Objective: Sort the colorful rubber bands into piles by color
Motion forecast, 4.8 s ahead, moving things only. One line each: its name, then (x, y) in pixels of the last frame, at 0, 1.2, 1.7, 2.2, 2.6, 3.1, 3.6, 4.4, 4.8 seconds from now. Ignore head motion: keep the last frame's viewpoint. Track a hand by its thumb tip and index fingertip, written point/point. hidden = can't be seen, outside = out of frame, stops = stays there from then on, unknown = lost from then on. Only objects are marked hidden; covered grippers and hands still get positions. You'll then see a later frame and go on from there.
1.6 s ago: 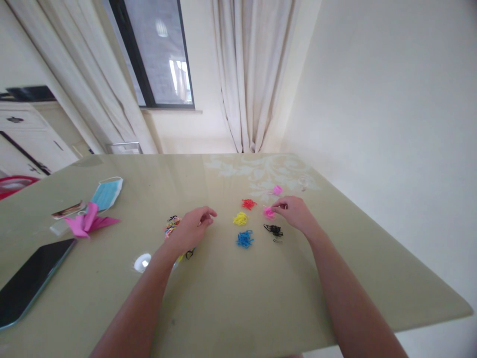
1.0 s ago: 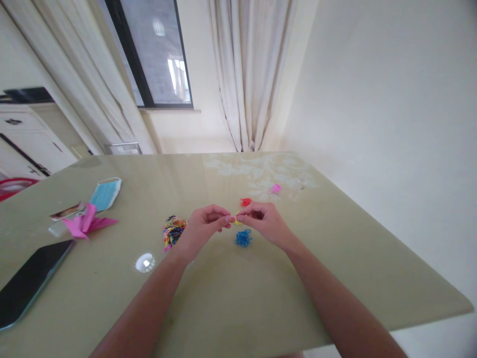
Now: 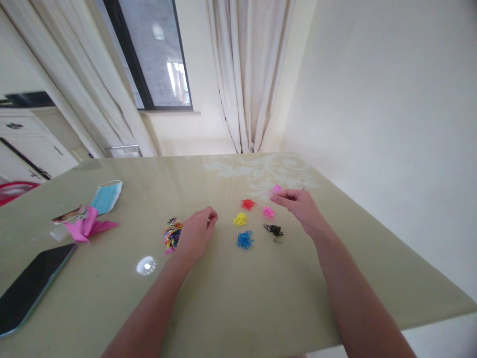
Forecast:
red rubber band: hidden (235, 216) (244, 212) (249, 207) (251, 202) hidden hidden hidden hidden
black rubber band: hidden hidden hidden hidden (218, 215) (231, 217) (245, 212) (272, 227) hidden
left hand: (214, 218)/(216, 221) (227, 214)/(228, 220) (195, 224)/(194, 223) (199, 215)/(200, 219) (216, 214)/(219, 215) (231, 219)/(232, 217) (202, 218)/(197, 216) (194, 215)/(194, 219) (208, 207)/(206, 211)
right hand: (270, 198)/(270, 201) (238, 215)/(237, 218) (249, 211)/(249, 213) (250, 206)/(251, 206) (254, 200)/(251, 204) (233, 217)/(234, 217) (249, 209)/(250, 213) (272, 226)/(279, 229) (273, 228)/(277, 232)

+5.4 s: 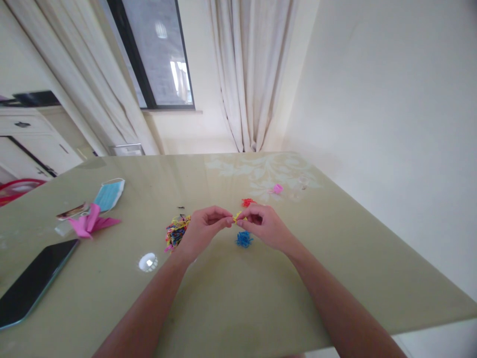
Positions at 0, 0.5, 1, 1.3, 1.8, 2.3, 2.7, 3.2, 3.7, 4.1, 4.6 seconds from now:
yellow rubber band: (235, 218) (247, 218) (242, 215) (241, 216) hidden hidden hidden hidden hidden hidden hidden
black rubber band: hidden hidden hidden hidden (222, 212) (231, 215) (232, 217) (254, 219) (275, 231) hidden hidden
red rubber band: hidden hidden hidden hidden hidden hidden hidden hidden hidden (212, 210) (235, 219)
left hand: (234, 218)/(232, 219) (194, 212)/(189, 207) (192, 212)/(201, 209) (198, 209)/(203, 209) (221, 208)/(217, 209) (231, 215)/(228, 214) (233, 218)/(230, 215) (200, 216)/(198, 214) (195, 215)/(197, 217) (214, 205)/(211, 207) (236, 214)/(233, 217)
right hand: (237, 221)/(238, 223) (250, 216)/(251, 221) (244, 214)/(245, 218) (243, 214)/(246, 219) (232, 218)/(234, 217) (236, 216)/(237, 219) (233, 219)/(233, 220) (256, 220)/(261, 226) (278, 229)/(280, 231) (251, 214)/(256, 218) (235, 222)/(238, 223)

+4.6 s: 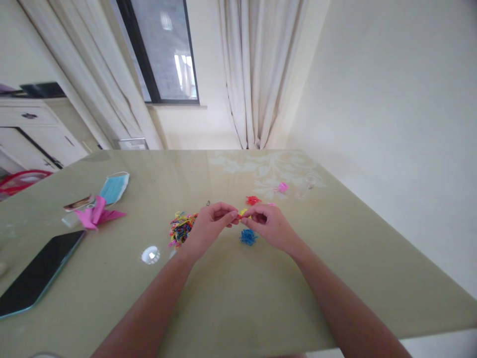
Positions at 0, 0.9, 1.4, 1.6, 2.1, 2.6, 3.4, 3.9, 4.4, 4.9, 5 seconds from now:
red rubber band: (239, 217) (261, 197) (257, 198) hidden hidden hidden hidden hidden hidden hidden hidden
black rubber band: (208, 203) (220, 207) (228, 210) (237, 213) (241, 209) (257, 211) hidden hidden hidden hidden hidden
yellow rubber band: hidden hidden hidden hidden hidden hidden hidden hidden (238, 218) (257, 208) (255, 207)
left hand: (241, 212)/(238, 214) (213, 212)/(214, 214) (228, 210)/(227, 211) (237, 214)/(234, 213) (236, 212)/(233, 211) (196, 214)/(196, 217) (201, 209)/(203, 211) (213, 206)/(216, 206) (240, 220)/(236, 217) (229, 213)/(229, 210) (229, 214)/(228, 210)
right hand: (239, 219)/(242, 221) (263, 199)/(262, 203) (258, 197)/(256, 201) (245, 208)/(244, 209) (245, 210)/(247, 214) (262, 208)/(263, 213) (274, 216)/(286, 223) (243, 213)/(251, 222) (238, 213)/(240, 217) (261, 206)/(264, 212) (258, 205)/(259, 209)

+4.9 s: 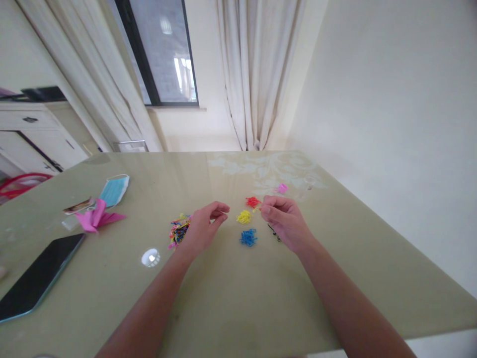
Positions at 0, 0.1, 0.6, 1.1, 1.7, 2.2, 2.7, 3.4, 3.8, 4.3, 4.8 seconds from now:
yellow rubber band: (256, 209) (255, 208) (246, 212) hidden hidden hidden hidden hidden hidden hidden hidden
yellow rubber band: hidden hidden hidden hidden hidden (235, 214) (244, 211) (244, 208) (247, 211) hidden hidden
left hand: (228, 215)/(229, 212) (229, 215)/(228, 212) (232, 215)/(230, 213) (237, 215)/(232, 211) (237, 218)/(235, 217) (237, 216)/(234, 214) (225, 209)/(226, 213) (203, 213)/(205, 216) (207, 207)/(209, 209) (236, 216)/(234, 215) (235, 216)/(233, 215)
right hand: (260, 207)/(264, 213) (257, 206)/(259, 211) (248, 210)/(247, 214) (244, 219)/(243, 220) (248, 227)/(248, 229) (247, 210)/(246, 212) (245, 211)/(247, 216) (248, 208)/(249, 213) (249, 209)/(246, 212) (238, 216)/(237, 216) (247, 208)/(246, 211)

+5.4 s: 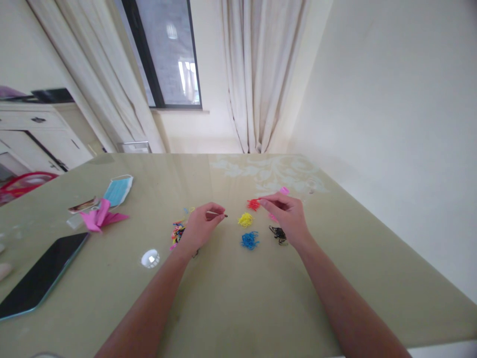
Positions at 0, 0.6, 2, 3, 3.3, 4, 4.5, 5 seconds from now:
yellow rubber band: hidden hidden hidden (238, 213) (237, 214) (252, 210) (247, 211) hidden
left hand: (227, 215)/(224, 214) (213, 214)/(215, 214) (208, 217)/(211, 219) (237, 215)/(234, 212) (239, 216)/(236, 213) (206, 217)/(205, 211) (203, 211)/(204, 214) (231, 215)/(227, 213)
right hand: (261, 201)/(259, 202) (267, 198)/(263, 200) (258, 205)/(255, 206) (239, 212)/(239, 214) (239, 213)/(240, 215) (256, 209)/(256, 213) (249, 209)/(249, 212) (242, 213)/(241, 218)

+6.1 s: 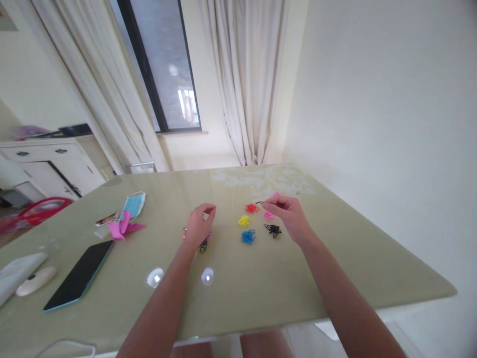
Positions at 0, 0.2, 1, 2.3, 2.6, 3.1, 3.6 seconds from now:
black rubber band: (259, 203) (276, 220) (274, 228) hidden hidden hidden hidden
blue rubber band: hidden hidden hidden hidden hidden (217, 209) (237, 214)
left hand: (214, 209)/(216, 209) (214, 215)/(210, 210) (205, 223)/(199, 219) (210, 217)/(212, 219) (210, 212)/(213, 215) (216, 209)/(217, 209) (229, 214)/(231, 215)
right hand: (262, 205)/(263, 208) (277, 220)/(278, 224) (277, 227)/(276, 230) (255, 203)/(258, 215) (251, 207)/(251, 215) (237, 220)/(239, 225) (239, 216)/(240, 223)

